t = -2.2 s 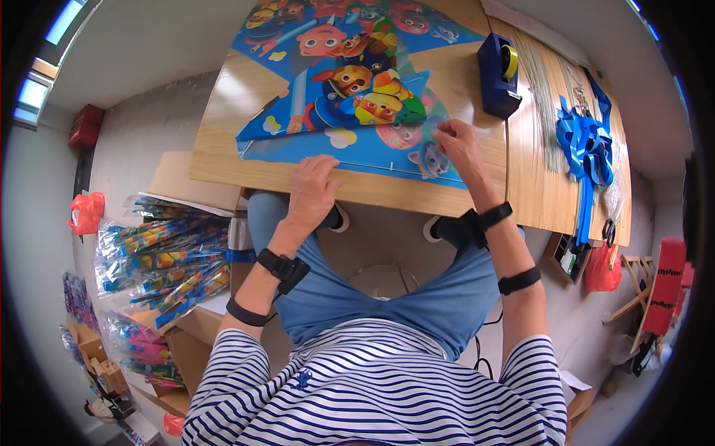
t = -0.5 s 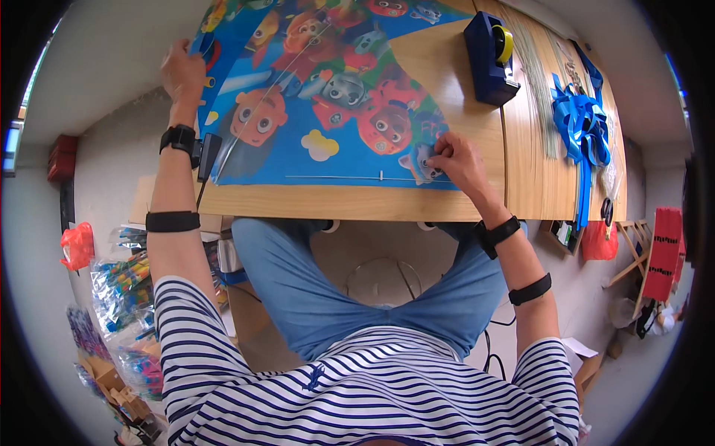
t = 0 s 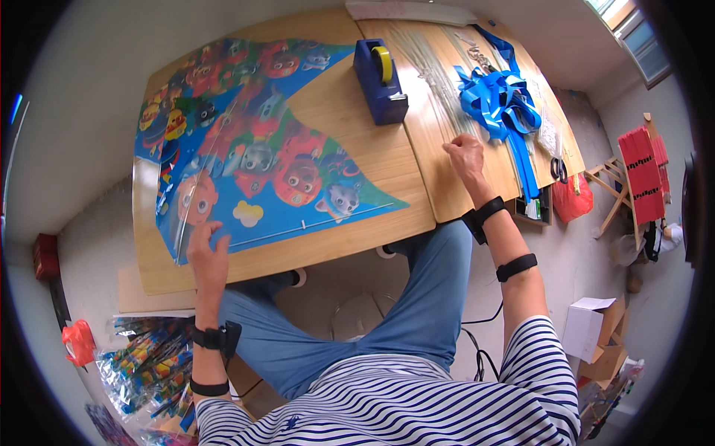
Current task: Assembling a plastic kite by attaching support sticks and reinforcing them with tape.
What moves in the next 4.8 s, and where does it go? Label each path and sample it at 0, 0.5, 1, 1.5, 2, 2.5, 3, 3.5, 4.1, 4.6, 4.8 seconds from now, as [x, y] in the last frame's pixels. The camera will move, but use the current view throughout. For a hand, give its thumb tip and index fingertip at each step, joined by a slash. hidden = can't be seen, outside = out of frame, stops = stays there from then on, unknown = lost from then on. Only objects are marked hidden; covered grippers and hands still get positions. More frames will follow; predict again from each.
thin white support stick: hidden hidden hidden [384, 160] [373, 182] [321, 177] [309, 171] [331, 179] [435, 209] [442, 217] [415, 200]
long strip of clear tape: hidden hidden hidden hidden hidden hidden hidden [395, 85] [447, 216] [443, 211] [444, 187]
left hand: [226, 237]/[218, 225] [283, 245]/[278, 235] [323, 234]/[318, 223] [351, 138]/[366, 134] [345, 139]/[351, 138] [317, 165]/[318, 171] [309, 166]/[311, 173] [329, 171]/[331, 176] [424, 183]/[423, 184] [431, 197]/[430, 200] [404, 183]/[404, 183]
right hand: [443, 146]/[448, 148] [447, 145]/[449, 144] [443, 144]/[443, 143] [428, 239]/[432, 243] [418, 260]/[426, 263] [389, 138]/[413, 126] [384, 87]/[407, 80] [398, 88]/[401, 88] [483, 303]/[483, 305] [474, 307]/[475, 306] [479, 307]/[480, 305]

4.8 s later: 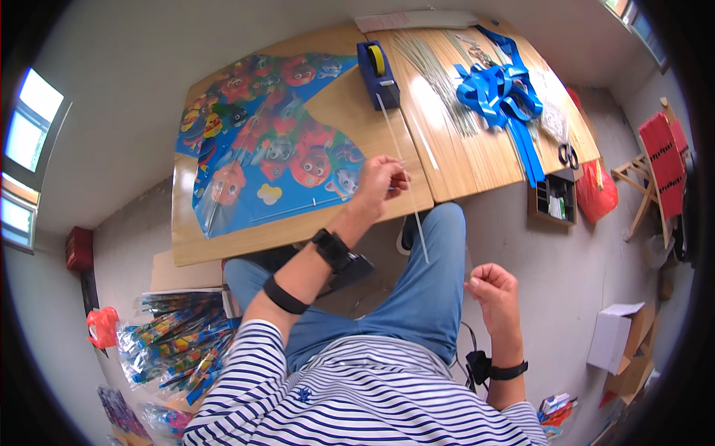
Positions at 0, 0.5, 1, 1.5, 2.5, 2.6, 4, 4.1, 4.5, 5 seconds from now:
thin white support stick: [404, 174] [357, 113] [361, 122] stops
long strip of clear tape: [430, 162] [415, 143] [417, 153] [415, 154] [421, 176] [420, 177] [263, 243] [266, 240] [278, 223] [298, 208]
left hand: [400, 164]/[400, 164] [349, 95]/[345, 98] [379, 61]/[379, 51] [381, 73]/[377, 49] [391, 100]/[388, 101] [392, 103]/[390, 104] [163, 255]/[156, 246] [166, 256]/[161, 249] [177, 237]/[175, 236] [206, 223]/[200, 221]
right hand: [473, 280]/[474, 278] [475, 288]/[477, 285] [467, 278]/[468, 276] [460, 267]/[462, 265] [453, 270]/[456, 267] [452, 271]/[455, 268] [410, 204]/[407, 193] [409, 192]/[407, 183] [411, 179]/[407, 173] [396, 170]/[396, 168]

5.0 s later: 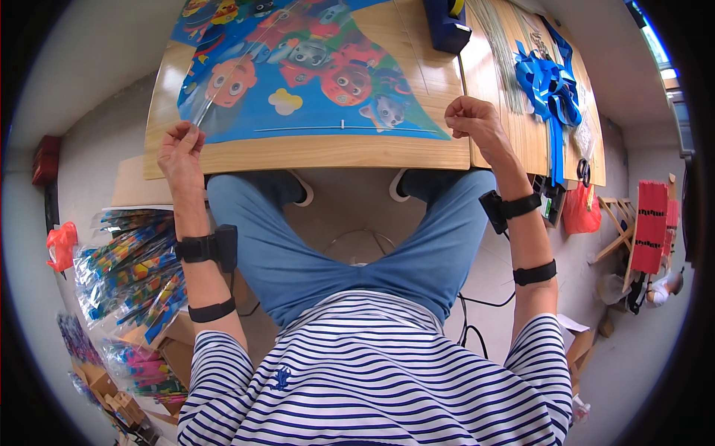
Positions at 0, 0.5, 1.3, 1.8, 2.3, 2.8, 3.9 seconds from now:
left hand: [193, 127]/[185, 124] [212, 124]/[202, 117] [225, 128]/[214, 123] [220, 128]/[210, 121] [219, 128]/[209, 121] [223, 129]/[212, 122] [230, 129]/[218, 121]

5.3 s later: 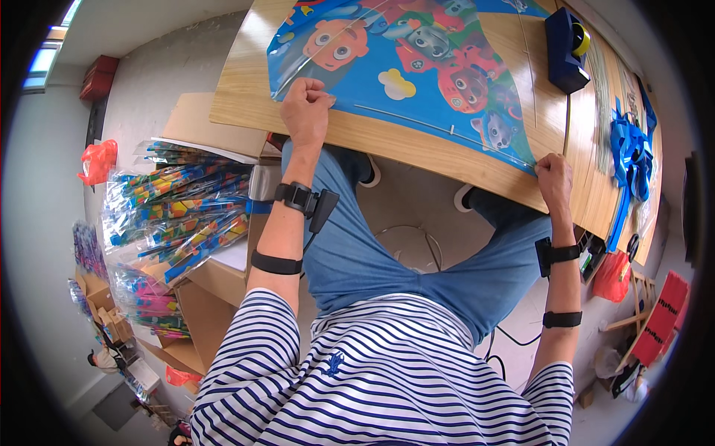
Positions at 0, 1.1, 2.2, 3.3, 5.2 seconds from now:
left hand: [332, 98]/[322, 89] [327, 99]/[317, 84] [329, 129]/[337, 98] [413, 159]/[435, 129] [353, 144]/[349, 102]
right hand: [540, 167]/[543, 168] [537, 165]/[542, 166] [353, 156]/[371, 108] [454, 178]/[492, 148] [477, 182]/[509, 154]

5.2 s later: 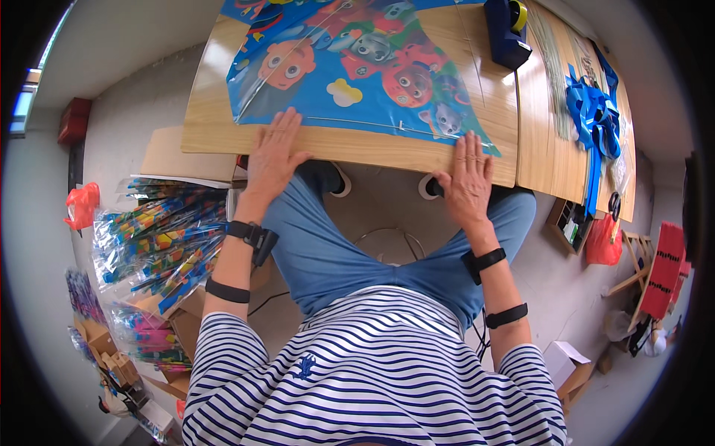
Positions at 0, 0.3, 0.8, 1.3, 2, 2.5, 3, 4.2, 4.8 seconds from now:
short piece of clear tape: hidden hidden hidden hidden hidden [515, 61] [517, 58] [466, 90] [407, 118]
left hand: [313, 154]/[303, 117] [366, 170]/[363, 125] [390, 175]/[385, 129] [309, 150]/[284, 120] [325, 178]/[314, 152] [329, 183]/[324, 157] [334, 185]/[331, 164] [383, 187]/[381, 166] [416, 190]/[415, 170]
right hand: [437, 171]/[464, 138] [434, 161]/[456, 132] [396, 163]/[415, 124] [498, 145]/[513, 134] [526, 50]/[527, 53] [513, 68]/[508, 71] [513, 56]/[517, 57] [473, 87]/[469, 84] [422, 114]/[420, 118]

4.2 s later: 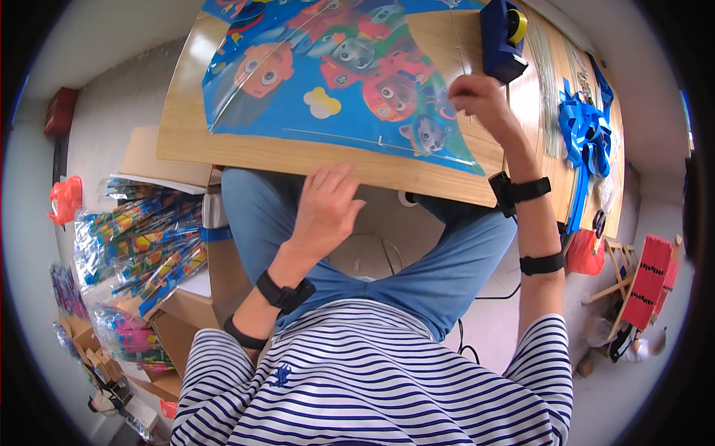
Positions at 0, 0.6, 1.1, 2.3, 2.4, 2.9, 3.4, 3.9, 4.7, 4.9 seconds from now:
short piece of clear tape: [452, 106] [386, 134] [382, 136] [385, 140] stops
left hand: [358, 205]/[357, 184] [393, 208]/[392, 188] [394, 199]/[394, 179] [393, 190]/[394, 170] [392, 191]/[394, 170] [393, 195]/[393, 167] [388, 196]/[388, 169] [386, 198]/[384, 174] stops
right hand: [460, 101]/[457, 98] [404, 128]/[401, 131] [399, 129]/[396, 131] [396, 139]/[404, 135] [395, 142]/[403, 138] [399, 106]/[409, 108] [522, 52]/[522, 60] [519, 65]/[516, 69] [505, 78]/[504, 78] [506, 77]/[504, 76]

